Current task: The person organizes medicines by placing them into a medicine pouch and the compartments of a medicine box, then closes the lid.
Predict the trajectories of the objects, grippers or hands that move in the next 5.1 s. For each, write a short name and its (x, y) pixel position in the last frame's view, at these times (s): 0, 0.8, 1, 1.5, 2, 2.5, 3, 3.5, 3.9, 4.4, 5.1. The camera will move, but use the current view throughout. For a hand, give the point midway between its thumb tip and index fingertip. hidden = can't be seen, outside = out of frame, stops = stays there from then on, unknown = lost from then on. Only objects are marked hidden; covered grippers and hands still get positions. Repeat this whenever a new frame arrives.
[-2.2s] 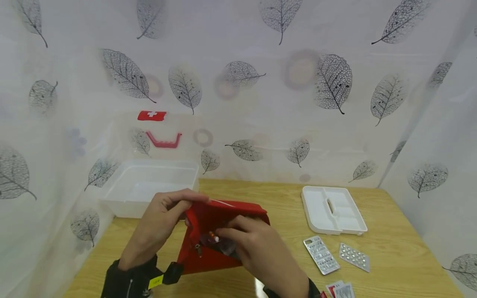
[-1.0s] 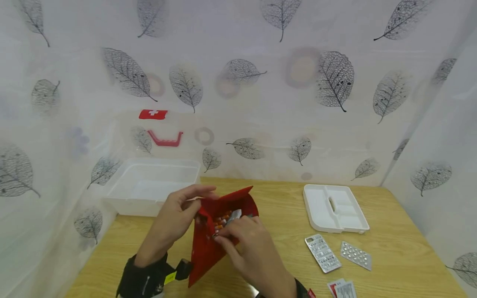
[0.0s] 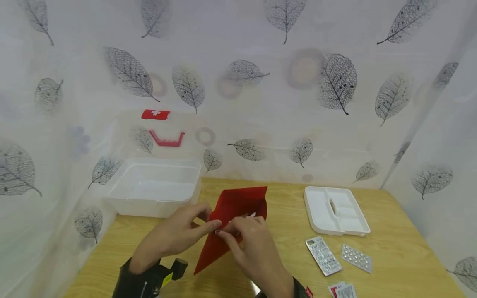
red zippered medicine pouch: (233, 222) (235, 228) (238, 229) (236, 226) (234, 220) (249, 215) (237, 230) (162, 186) (148, 173) (162, 180) (168, 192)
left hand: (218, 224) (224, 234) (223, 237) (201, 233) (190, 217) (231, 211) (231, 227) (167, 184) (156, 167) (170, 171) (180, 186)
right hand: (220, 236) (245, 224) (250, 221) (284, 201) (277, 201) (271, 206) (256, 218) (270, 203) (269, 201) (265, 204) (260, 207)

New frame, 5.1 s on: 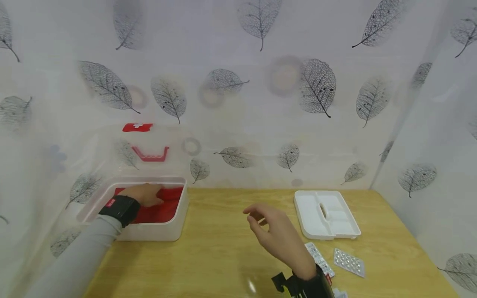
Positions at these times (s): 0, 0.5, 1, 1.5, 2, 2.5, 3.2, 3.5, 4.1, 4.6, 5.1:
white compartment tray: (326, 214) (326, 214) (326, 214) (324, 212) (302, 212) (259, 228) (236, 257) stops
large silver blister pack: (320, 260) (320, 260) (320, 260) (320, 260) (320, 260) (320, 260) (320, 260) (320, 260) (303, 255) (260, 235) (244, 233)
left hand: (165, 197) (174, 189) (264, 223) (302, 232) (279, 236) (238, 248) (204, 258) (206, 249) (206, 251) stops
right hand: (245, 217) (276, 213) (351, 219) (348, 225) (325, 228) (287, 244) (278, 266) unknown

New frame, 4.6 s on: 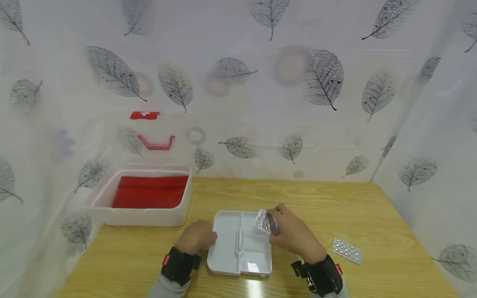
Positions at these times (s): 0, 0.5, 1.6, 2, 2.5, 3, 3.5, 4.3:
large silver blister pack: (266, 222) (250, 221) (222, 226) (221, 240) (226, 239) stops
small silver blister pack of round pills: (347, 251) (347, 251) (347, 251) (347, 251) (347, 251) (344, 248) (339, 245) (270, 218)
right hand: (269, 226) (253, 223) (217, 218) (221, 229) (260, 219) (342, 242) (336, 244) (267, 220)

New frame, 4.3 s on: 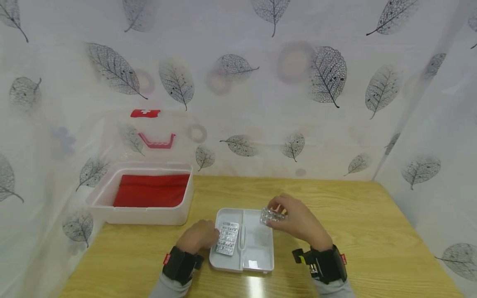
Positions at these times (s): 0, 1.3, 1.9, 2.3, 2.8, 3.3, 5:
small silver blister pack of round pills: (272, 217) (256, 218) stops
bunch of red and white sachets: hidden hidden (335, 285) (333, 284) (308, 267) (268, 250) (254, 256)
right hand: (268, 218) (274, 228) (332, 283) (331, 288) (305, 266) (269, 244) unknown

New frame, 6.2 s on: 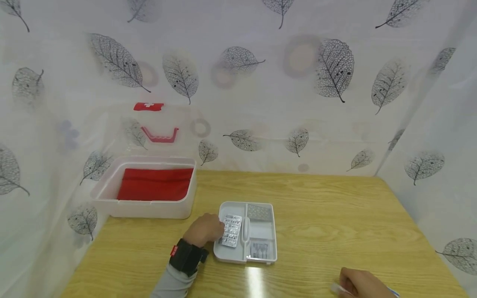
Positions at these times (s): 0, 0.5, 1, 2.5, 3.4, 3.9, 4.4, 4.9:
flat white bandage packet: hidden (308, 250) (266, 227) (259, 231) stops
small blue and white packet: (394, 292) (394, 292) (394, 292) (394, 292) hidden hidden hidden (367, 287)

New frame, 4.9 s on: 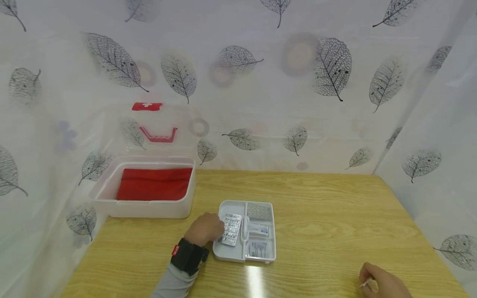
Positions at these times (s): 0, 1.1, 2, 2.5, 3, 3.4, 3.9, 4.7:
white compartment tray: (245, 231) (245, 231) (245, 231) (245, 231) (245, 231) (247, 232) (234, 220) (120, 166)
large silver blister pack: (231, 229) (231, 229) (231, 229) (231, 229) (231, 229) (227, 219) (221, 205) (105, 159)
small silver blister pack of round pills: (259, 212) (259, 212) (259, 212) (259, 212) (259, 212) (259, 212) (253, 201) (138, 148)
bunch of red and white sachets: (257, 249) (257, 249) (257, 249) (257, 249) (257, 249) (257, 249) (242, 242) (130, 183)
small blue and white packet: (366, 284) (260, 212) (256, 224) (255, 227) (259, 227) (259, 227) (249, 219) (133, 162)
left hand: (218, 232) (217, 232) (217, 232) (217, 233) (232, 225) (246, 235) (230, 222) (114, 169)
right hand: (362, 286) (261, 214) (254, 225) (253, 229) (265, 221) (270, 218) (273, 203) (196, 209)

